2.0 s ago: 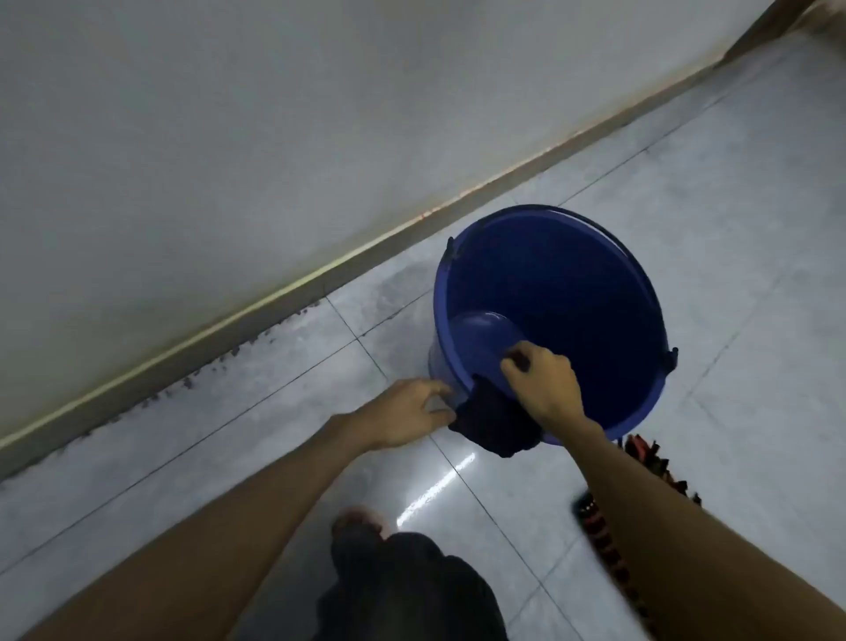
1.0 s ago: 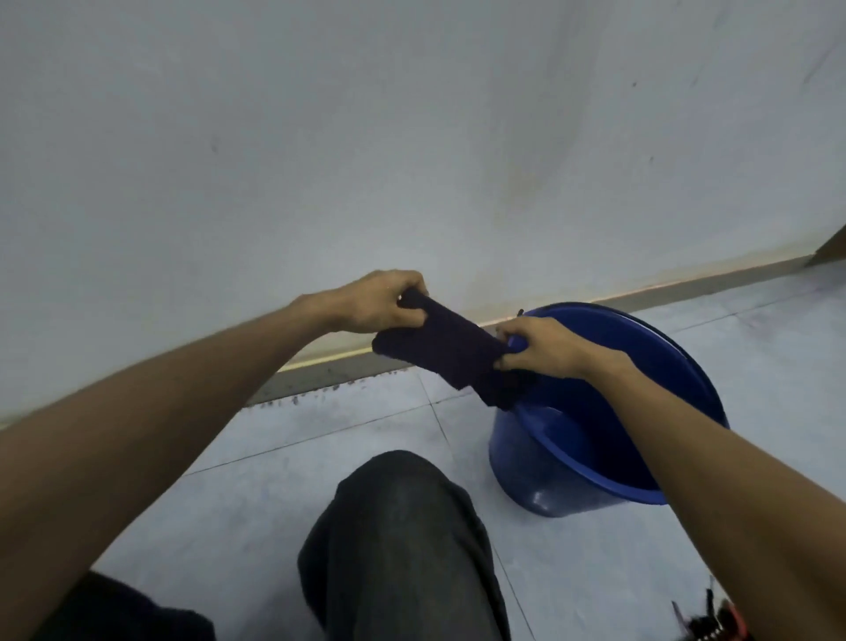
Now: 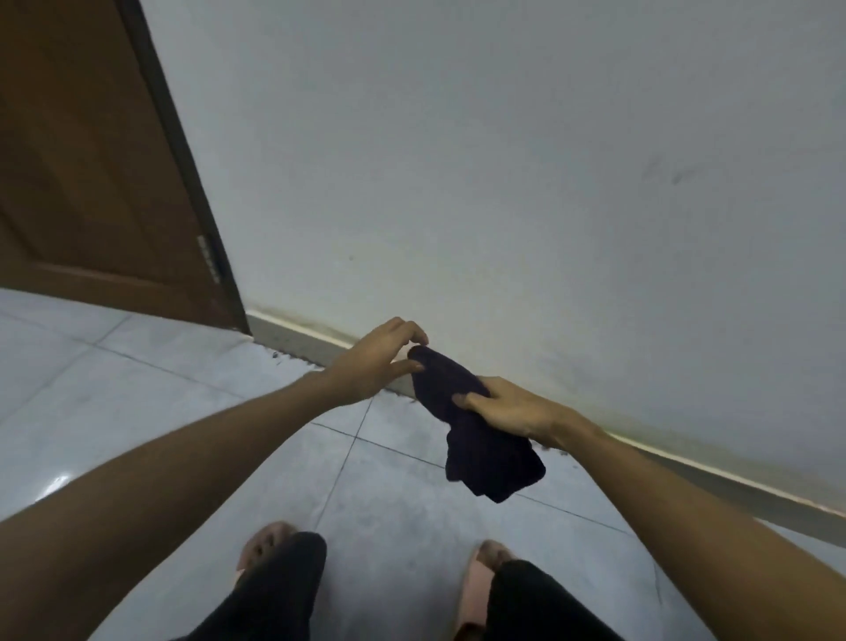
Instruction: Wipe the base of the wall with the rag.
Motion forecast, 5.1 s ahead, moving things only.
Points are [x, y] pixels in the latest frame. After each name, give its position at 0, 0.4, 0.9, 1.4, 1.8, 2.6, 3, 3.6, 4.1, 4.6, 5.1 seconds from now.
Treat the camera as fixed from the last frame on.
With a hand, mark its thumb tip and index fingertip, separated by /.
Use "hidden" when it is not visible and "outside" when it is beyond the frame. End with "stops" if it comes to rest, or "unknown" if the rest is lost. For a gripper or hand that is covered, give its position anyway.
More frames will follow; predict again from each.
dark purple rag: [476, 434] [372, 373] [358, 400] [343, 385] [290, 355] [307, 374] [300, 371] [310, 385] [274, 339] [279, 329] [283, 340]
left hand: [420, 365]/[423, 346] [307, 398]/[301, 375] [278, 417]/[278, 396] [260, 400]/[249, 386] [253, 397]/[240, 385] [250, 405]/[233, 393] stops
right hand: [455, 397]/[445, 400] [368, 377]/[348, 360] [343, 422]/[329, 397] [347, 388]/[320, 381] [280, 360]/[263, 347] [299, 378]/[287, 354] [295, 378]/[284, 352] [296, 393]/[281, 370] [267, 355]/[255, 346] [259, 339]/[245, 332] [272, 344]/[260, 332]

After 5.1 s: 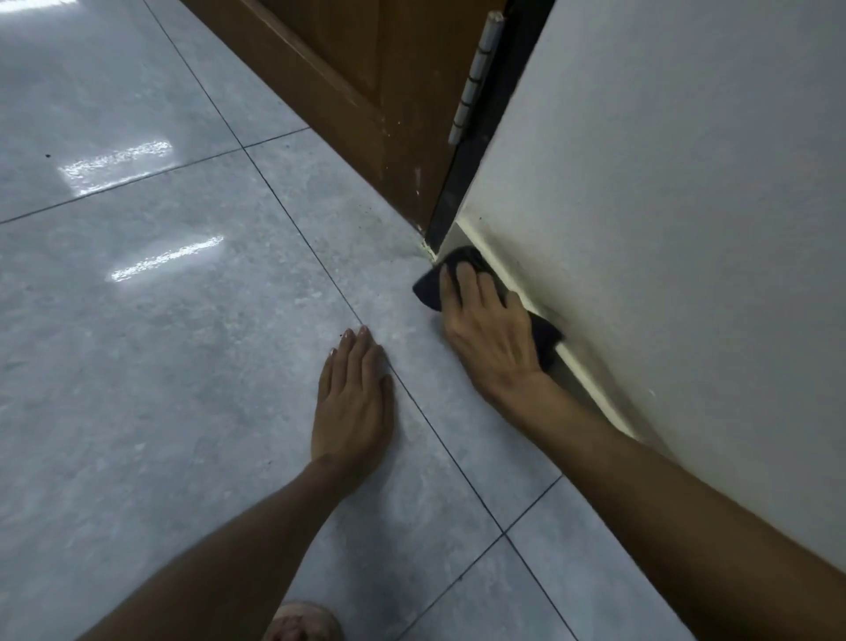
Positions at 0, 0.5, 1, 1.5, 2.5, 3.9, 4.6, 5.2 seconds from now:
dark purple rag: [485, 307] [511, 389] [465, 335] [551, 482] [599, 477] [526, 430] [532, 379] [643, 592]
left hand: [383, 374]/[371, 338] [384, 374]/[372, 339] [384, 374]/[369, 338] [388, 382]/[372, 343] [419, 439]/[393, 389] [438, 457]/[404, 399] [436, 460]/[407, 401] [481, 509]/[460, 446]
right hand: [466, 303]/[459, 270] [505, 402]/[494, 363] [456, 360]/[451, 305] [528, 465]/[537, 429] [582, 473]/[567, 443] [478, 408]/[501, 386] [512, 393]/[498, 371] [621, 552]/[613, 524]

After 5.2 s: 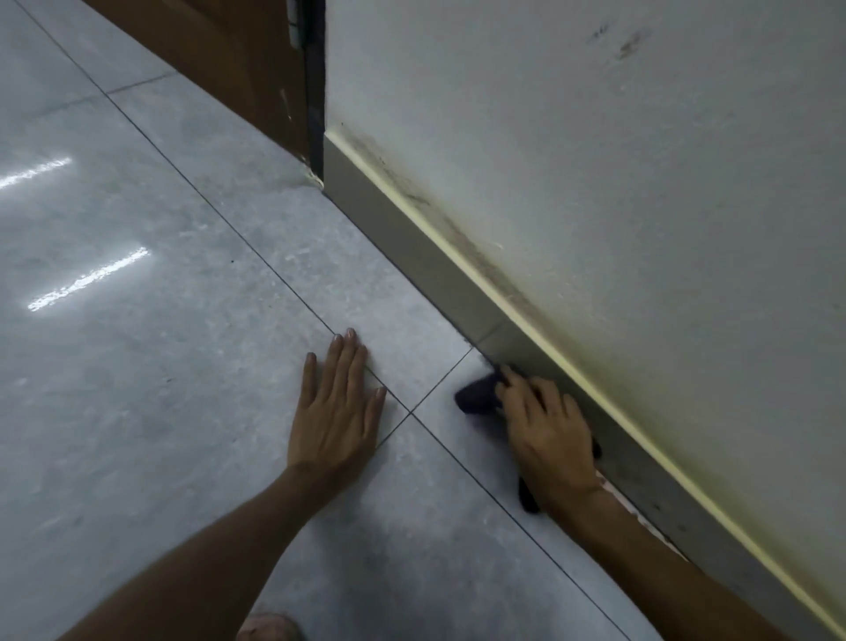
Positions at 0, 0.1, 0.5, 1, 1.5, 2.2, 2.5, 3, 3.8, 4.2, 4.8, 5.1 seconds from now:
dark purple rag: [526, 430] [451, 362] [517, 426] [464, 365] [450, 354] [463, 327] [567, 423] [485, 344] [549, 472] [515, 424] [563, 433] [561, 426]
left hand: [379, 388]/[356, 340] [376, 387]/[354, 338] [374, 389]/[352, 340] [370, 388]/[351, 341] [376, 389]/[352, 341] [388, 390]/[356, 343] [411, 412]/[385, 356] [418, 420]/[394, 367] [447, 463]/[425, 404] [454, 465]/[427, 406] [459, 465]/[428, 406] [474, 484]/[447, 420]
right hand: [508, 404]/[498, 381] [444, 368]/[431, 332] [479, 423]/[496, 400] [437, 365]/[453, 342] [410, 345]/[425, 317] [448, 344]/[426, 306] [547, 434]/[526, 397] [477, 363]/[458, 328] [536, 474]/[550, 436] [493, 422]/[500, 377] [554, 432]/[534, 395] [555, 441]/[538, 409]

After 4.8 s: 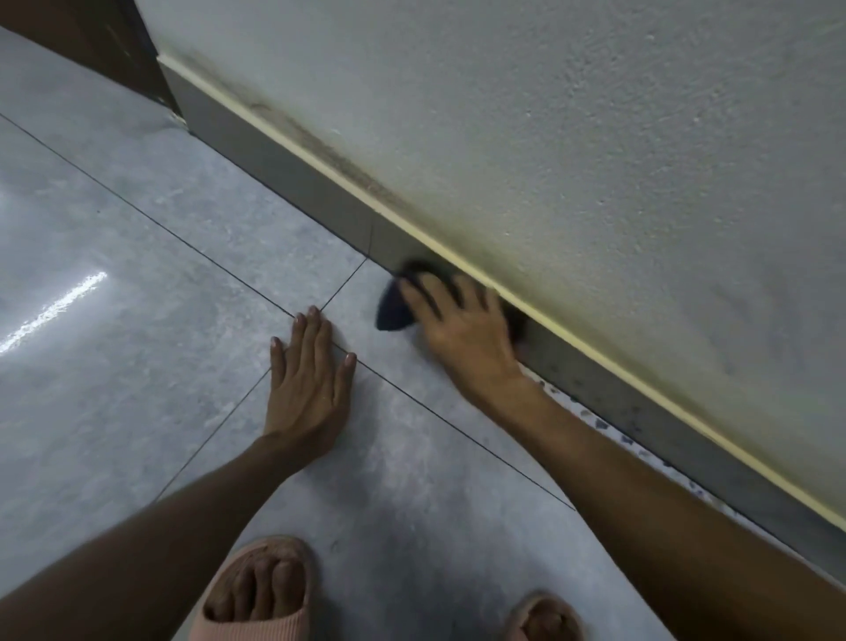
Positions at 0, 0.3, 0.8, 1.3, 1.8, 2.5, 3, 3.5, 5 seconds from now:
dark purple rag: [447, 308] [458, 310] [447, 305] [526, 400] [537, 411] [543, 366] [480, 326] [609, 459] [550, 370]
left hand: [350, 355]/[321, 312] [367, 370]/[340, 321] [375, 372]/[351, 322] [379, 374]/[353, 327] [386, 381]/[360, 335] [406, 390]/[378, 344] [420, 392]/[390, 345] [461, 419]/[434, 372] [479, 433]/[441, 376]
right hand: [436, 307]/[415, 280] [452, 324]/[437, 301] [424, 316]/[410, 288] [522, 412]/[515, 366] [531, 431]/[527, 379] [535, 382]/[503, 349] [488, 344]/[454, 314] [545, 434]/[559, 402] [552, 396]/[531, 376]

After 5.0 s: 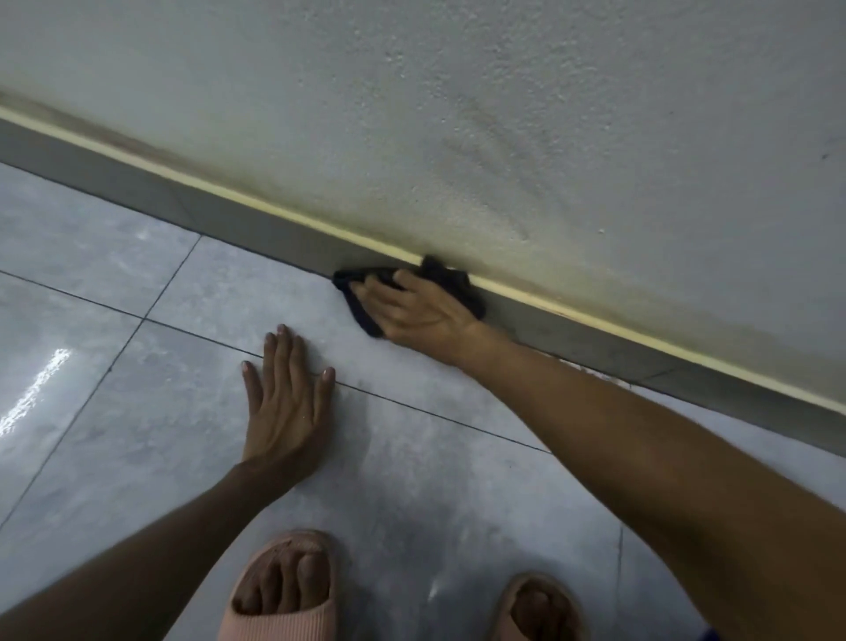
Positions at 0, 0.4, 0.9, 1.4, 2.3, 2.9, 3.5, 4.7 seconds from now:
dark purple rag: [410, 296] [529, 338] [533, 336] [549, 383] [409, 338] [527, 393] [524, 352] [618, 407]
left hand: [329, 373]/[293, 330] [357, 373]/[326, 326] [364, 372]/[334, 324] [350, 371]/[323, 326] [338, 382]/[296, 337] [392, 387]/[361, 338] [389, 389]/[360, 340] [400, 390]/[365, 342]
right hand: [417, 321]/[395, 307] [492, 333]/[471, 322] [513, 331]/[488, 322] [531, 390]/[511, 345] [396, 343]/[371, 302] [490, 391]/[483, 341] [506, 363]/[478, 339] [603, 406]/[591, 363]

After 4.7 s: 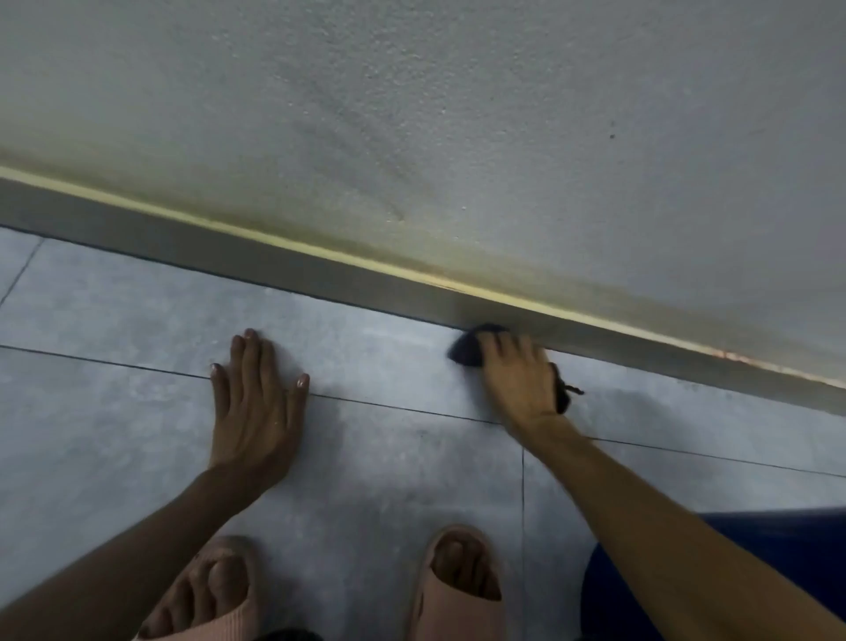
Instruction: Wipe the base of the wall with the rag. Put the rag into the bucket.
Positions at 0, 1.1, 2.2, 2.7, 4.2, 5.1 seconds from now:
dark purple rag: [510, 366] [575, 399] [550, 378] [586, 392] hidden outside
left hand: [302, 379]/[260, 336] [330, 376]/[303, 329] [327, 381]/[305, 330] [326, 384]/[304, 332] unknown
right hand: [498, 366]/[485, 330] [570, 391]/[556, 353] [545, 376]/[547, 346] [569, 390]/[586, 365] unknown

